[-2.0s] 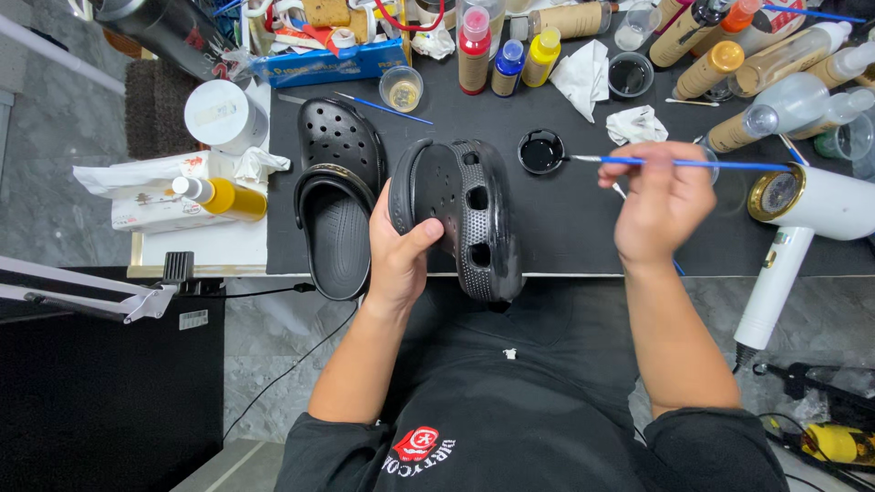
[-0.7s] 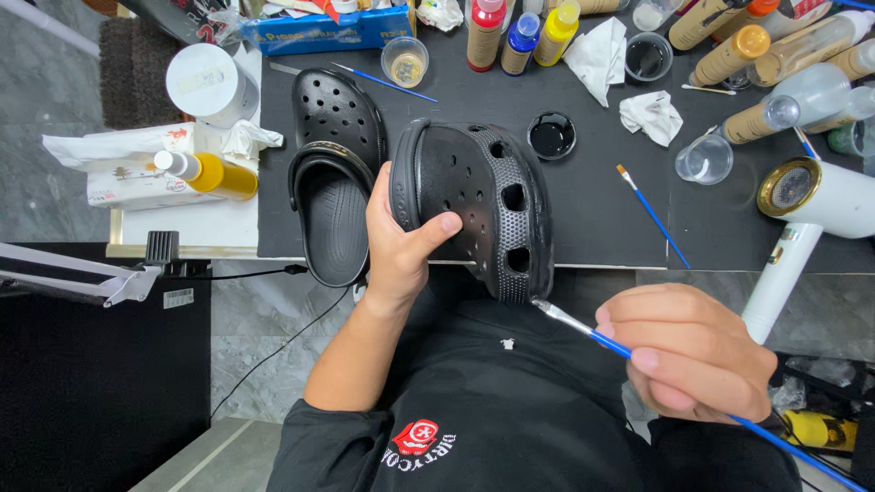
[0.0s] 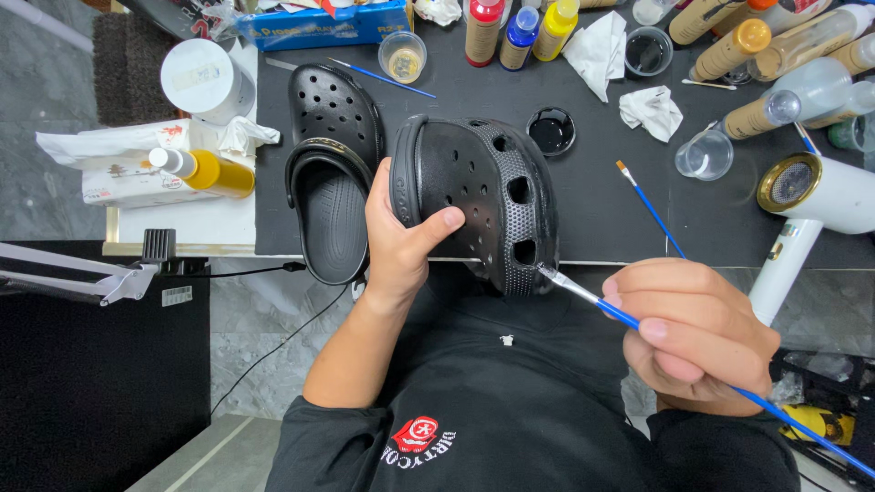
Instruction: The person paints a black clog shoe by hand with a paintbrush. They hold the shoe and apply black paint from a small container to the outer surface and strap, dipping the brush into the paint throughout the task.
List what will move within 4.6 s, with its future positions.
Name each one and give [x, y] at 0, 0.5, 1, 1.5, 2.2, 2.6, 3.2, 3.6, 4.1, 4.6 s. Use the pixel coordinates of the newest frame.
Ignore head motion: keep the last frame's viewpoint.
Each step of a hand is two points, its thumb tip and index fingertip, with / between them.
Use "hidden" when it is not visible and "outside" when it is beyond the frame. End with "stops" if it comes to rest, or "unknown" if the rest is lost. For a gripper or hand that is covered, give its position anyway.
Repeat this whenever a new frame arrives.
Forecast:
black clog shoe: [476, 202] [480, 202] [480, 198] [476, 196] [471, 200] [479, 209] [479, 215] [474, 217] stops
blue flat paintbrush: [711, 366] [707, 393] [702, 397] [689, 388] [709, 404] [771, 297] [766, 295] [765, 332] [760, 331] [751, 319]
left hand: [459, 211]/[433, 166] [464, 211]/[436, 165] [462, 207]/[435, 165] [459, 204]/[433, 162] [452, 207]/[430, 157] [462, 220]/[435, 163] [464, 229]/[435, 167] [460, 229]/[432, 162] [456, 230]/[427, 166] [460, 239]/[429, 172]
right hand: [635, 317]/[663, 315] [649, 359]/[666, 337] [660, 393]/[659, 343] [645, 388]/[650, 343] [652, 387]/[657, 347] [768, 301]/[714, 264] [771, 302]/[716, 275] [754, 344]/[700, 302] [744, 334]/[699, 289] [737, 333]/[698, 286]

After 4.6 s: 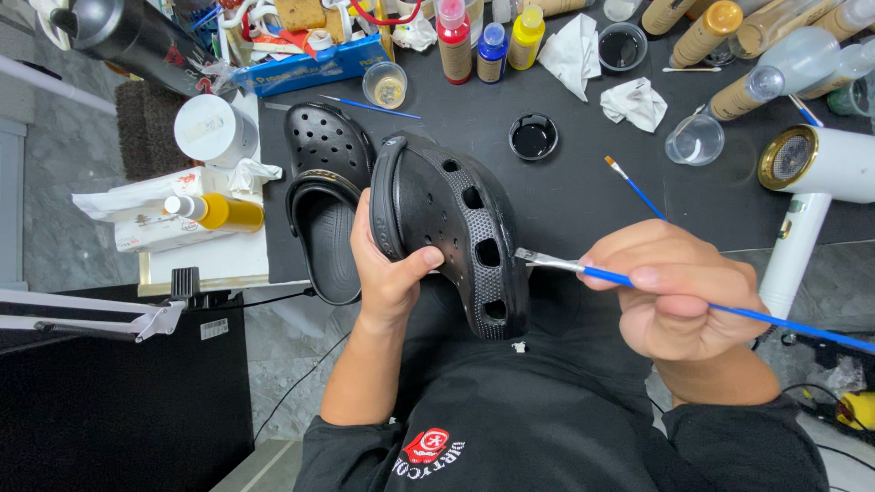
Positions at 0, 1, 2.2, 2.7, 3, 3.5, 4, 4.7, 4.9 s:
black clog shoe: [451, 232] [461, 243] [474, 255] [481, 264] [481, 264] [485, 267] [456, 235] [466, 223] [465, 221]
blue flat paintbrush: [700, 301] [712, 329] [696, 181] [650, 152] [662, 192] [646, 168] [707, 183] [738, 379] [728, 346]
left hand: [438, 251]/[408, 192] [451, 276]/[418, 204] [462, 308]/[433, 235] [464, 321]/[441, 249] [463, 322]/[440, 251] [465, 326]/[445, 254] [446, 258]/[420, 189] [450, 229]/[424, 174] [448, 228]/[422, 174]
right hand: [683, 315]/[652, 274] [655, 313]/[657, 286] [678, 188]/[633, 218] [643, 147]/[612, 188] [654, 186]/[622, 228] [636, 149]/[608, 194] [704, 173]/[665, 181] [702, 369]/[698, 316] [674, 324]/[678, 291]

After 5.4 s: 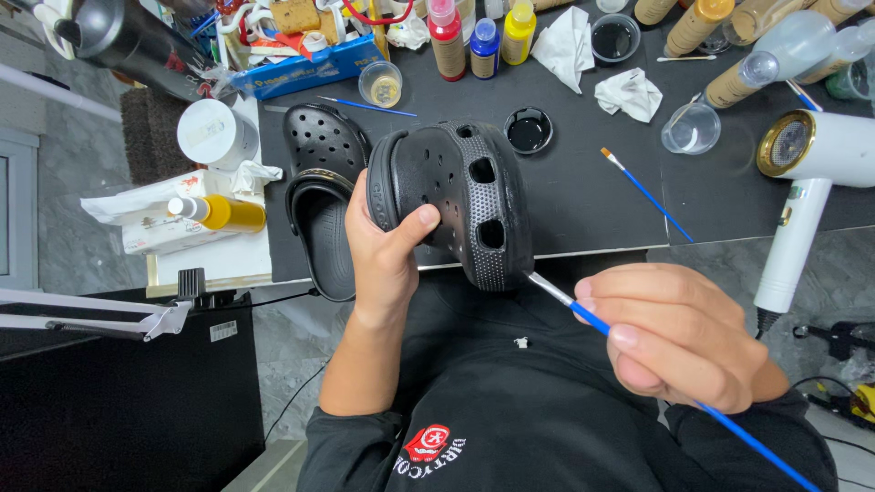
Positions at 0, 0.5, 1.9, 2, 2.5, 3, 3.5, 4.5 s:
black clog shoe: [454, 202] [444, 179] [443, 198] [446, 201] [440, 195] [422, 174] [416, 167] [429, 168]
blue flat paintbrush: [673, 383] [645, 366] [705, 365] [730, 326] [685, 109] [555, 106] [564, 105] [710, 192]
left hand: [432, 209]/[410, 164] [418, 192]/[410, 154] [422, 210]/[401, 160] [425, 213]/[403, 162] [418, 210]/[394, 160] [394, 194]/[385, 154] [385, 191]/[385, 158] [382, 195]/[388, 159]
right hand: [630, 360]/[638, 319] [598, 353]/[616, 313] [660, 353]/[649, 310] [684, 317]/[660, 283] [640, 101]/[628, 112] [535, 112]/[543, 116] [546, 107]/[550, 117] [730, 193]/[695, 177]

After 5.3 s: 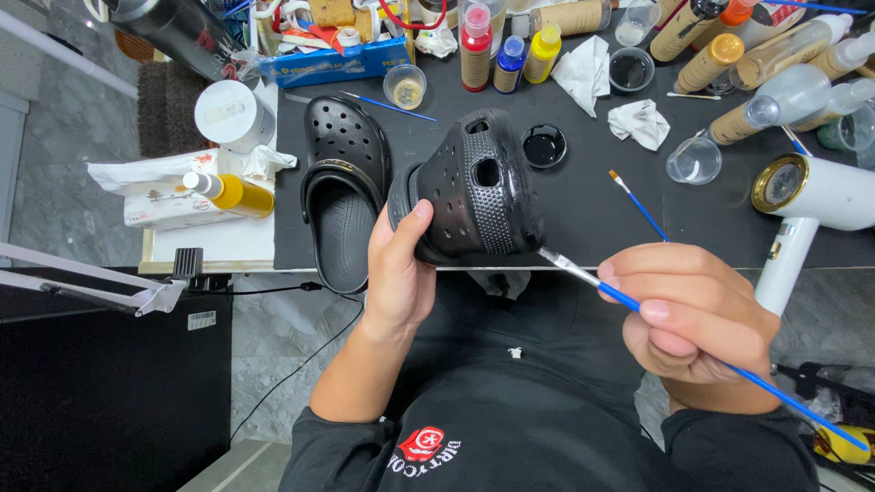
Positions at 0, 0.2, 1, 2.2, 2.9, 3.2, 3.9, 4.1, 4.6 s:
blue flat paintbrush: [704, 348] [716, 333] [734, 355] [728, 372] [685, 370] [680, 369] [669, 373] stops
right hand: [640, 294]/[664, 291] [651, 282]/[679, 281] [661, 327]/[674, 295] [664, 335]/[682, 307] [631, 366]/[641, 316] [626, 365]/[637, 316] [604, 353]/[621, 311] [599, 355]/[618, 312] [596, 349]/[621, 308]

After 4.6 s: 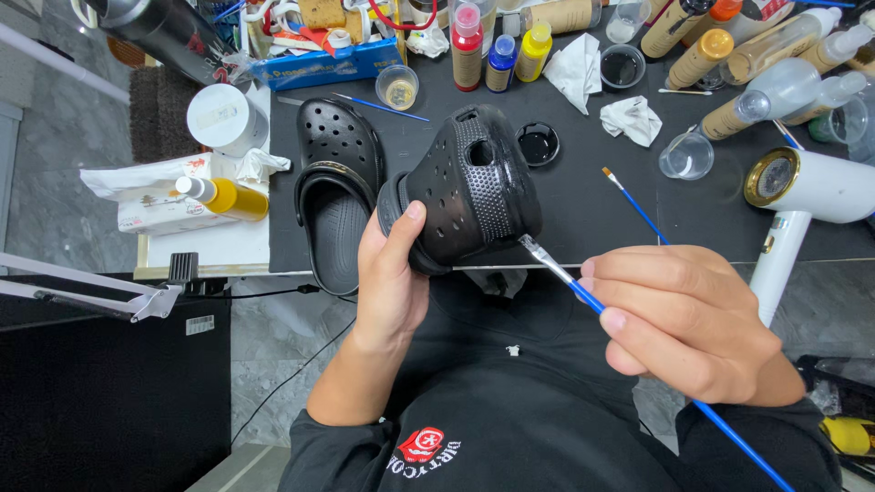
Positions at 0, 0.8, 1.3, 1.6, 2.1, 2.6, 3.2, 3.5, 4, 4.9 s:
black clog shoe: [462, 186] [458, 188] [454, 190] [467, 207] [473, 218] [473, 227] [478, 238] [481, 246] [478, 249] [484, 264]
blue flat paintbrush: [659, 366] [638, 348] [666, 355] [719, 293] [734, 279] [755, 267] [774, 227] [769, 159] [724, 163] [689, 169]
left hand: [415, 207]/[429, 180] [411, 206]/[430, 185] [408, 209]/[425, 185] [418, 221]/[417, 182] [426, 227]/[420, 185] [431, 234]/[419, 187] [437, 243]/[426, 196] [440, 249]/[429, 196] [440, 252]/[429, 195] [448, 271]/[442, 211]
right hand: [590, 347]/[613, 306] [574, 320]/[595, 292] [586, 319]/[605, 288] [706, 305]/[679, 259] [739, 280]/[683, 256] [761, 258]/[695, 246] [773, 210]/[709, 225] [733, 165]/[684, 188] [707, 165]/[660, 200] [683, 156]/[646, 196]

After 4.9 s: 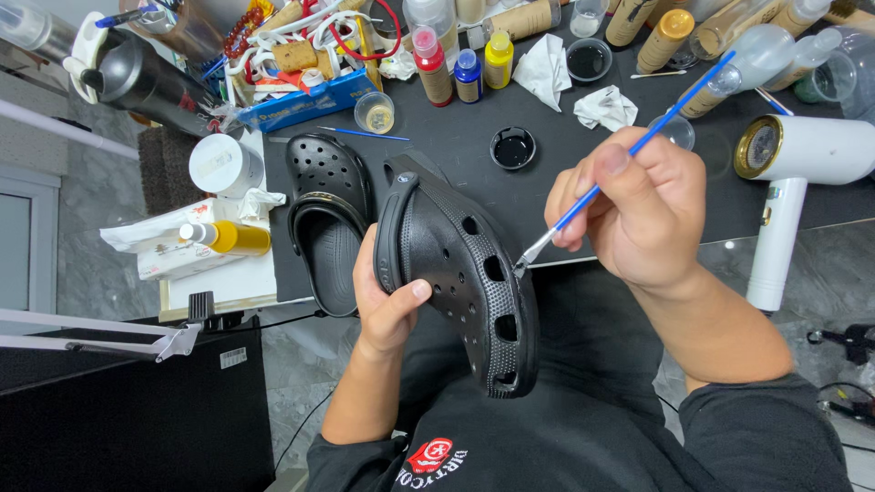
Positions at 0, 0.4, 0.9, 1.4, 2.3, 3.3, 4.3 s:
black clog shoe: [458, 273] [449, 269] [456, 268] [457, 269] [450, 197] [383, 131] [438, 173]
blue flat paintbrush: [626, 159] [656, 170] [656, 174] [643, 153] [711, 222] [527, 101] [649, 158]
left hand: [421, 284]/[414, 227] [414, 278]/[407, 221] [420, 281]/[411, 225] [423, 290]/[416, 229] [412, 255]/[409, 214] [371, 185]/[371, 150] [425, 229]/[419, 194]
right hand: [616, 147]/[593, 190] [641, 165]/[607, 206] [641, 182]/[604, 219] [626, 152]/[599, 185] [771, 221]/[709, 211] [512, 100]/[520, 106] [649, 160]/[644, 127]

